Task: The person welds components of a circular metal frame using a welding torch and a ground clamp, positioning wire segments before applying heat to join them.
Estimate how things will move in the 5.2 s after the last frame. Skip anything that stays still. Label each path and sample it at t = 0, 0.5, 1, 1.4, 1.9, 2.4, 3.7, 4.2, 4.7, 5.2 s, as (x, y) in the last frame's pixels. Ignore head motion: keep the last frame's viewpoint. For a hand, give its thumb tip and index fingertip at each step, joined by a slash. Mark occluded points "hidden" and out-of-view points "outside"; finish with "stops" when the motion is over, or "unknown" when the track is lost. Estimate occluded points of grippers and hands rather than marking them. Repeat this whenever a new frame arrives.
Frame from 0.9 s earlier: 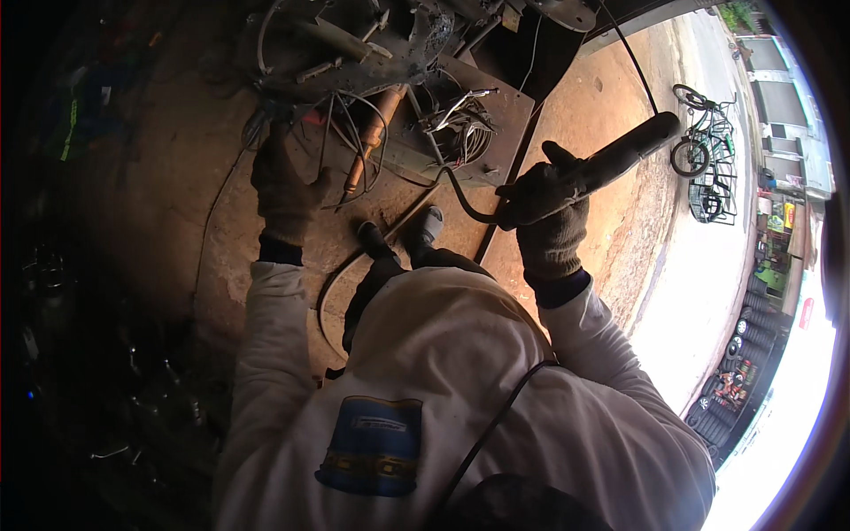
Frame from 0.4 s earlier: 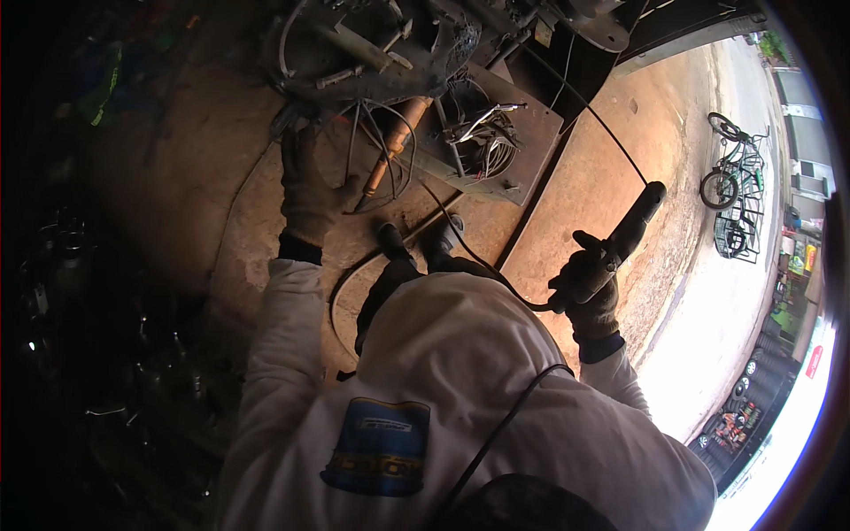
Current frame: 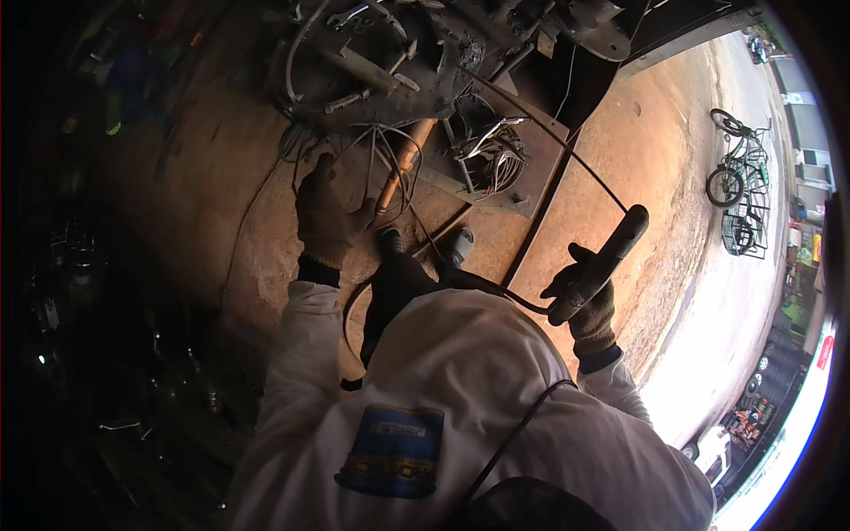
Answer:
welding electrode holder with rod: (602, 263) (548, 317) (541, 322) (538, 321) (537, 319) (535, 318) (550, 321) (542, 316) (544, 314) (530, 333)
bent wire frame: (373, 167) (370, 169) (370, 168) (372, 169) (371, 169) (371, 168) (375, 163) (371, 168) (374, 165) (364, 184)
left hand: (369, 201)/(333, 152) (373, 198)/(339, 150) (374, 198)/(339, 151) (375, 199)/(338, 152) (375, 200)/(339, 152) (374, 199)/(340, 152) (378, 187)/(355, 153) (376, 199)/(343, 153) (376, 198)/(340, 148) (359, 208)/(331, 176)
right hand: (567, 277)/(571, 249) (514, 318)/(526, 303) (509, 324)/(522, 305) (504, 323)/(518, 305) (502, 320)/(518, 300) (508, 315)/(517, 299) (515, 316)/(528, 296) (517, 311)/(524, 297) (519, 306)/(525, 294) (500, 332)/(515, 309)

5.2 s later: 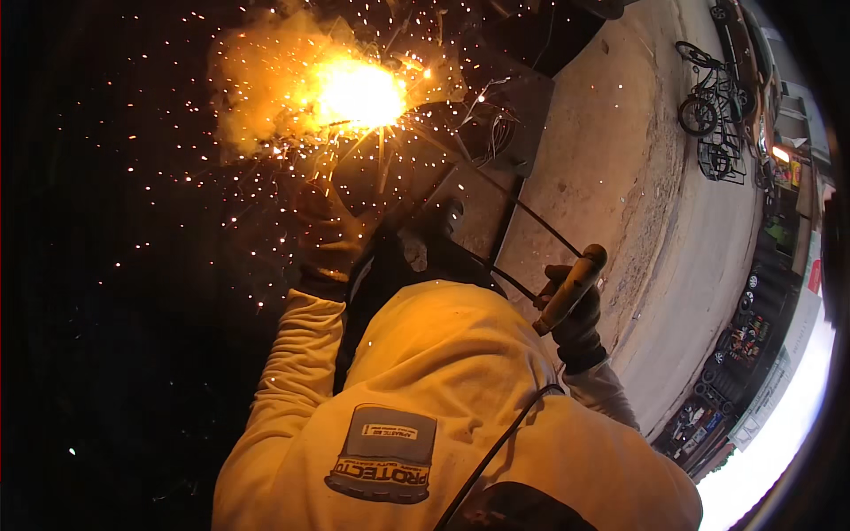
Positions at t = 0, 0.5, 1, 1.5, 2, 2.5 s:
left hand: (373, 190)/(336, 159) (376, 200)/(335, 158) (380, 199)/(330, 154) (389, 200)/(345, 161) (379, 203)/(330, 154) (379, 207)/(328, 158)

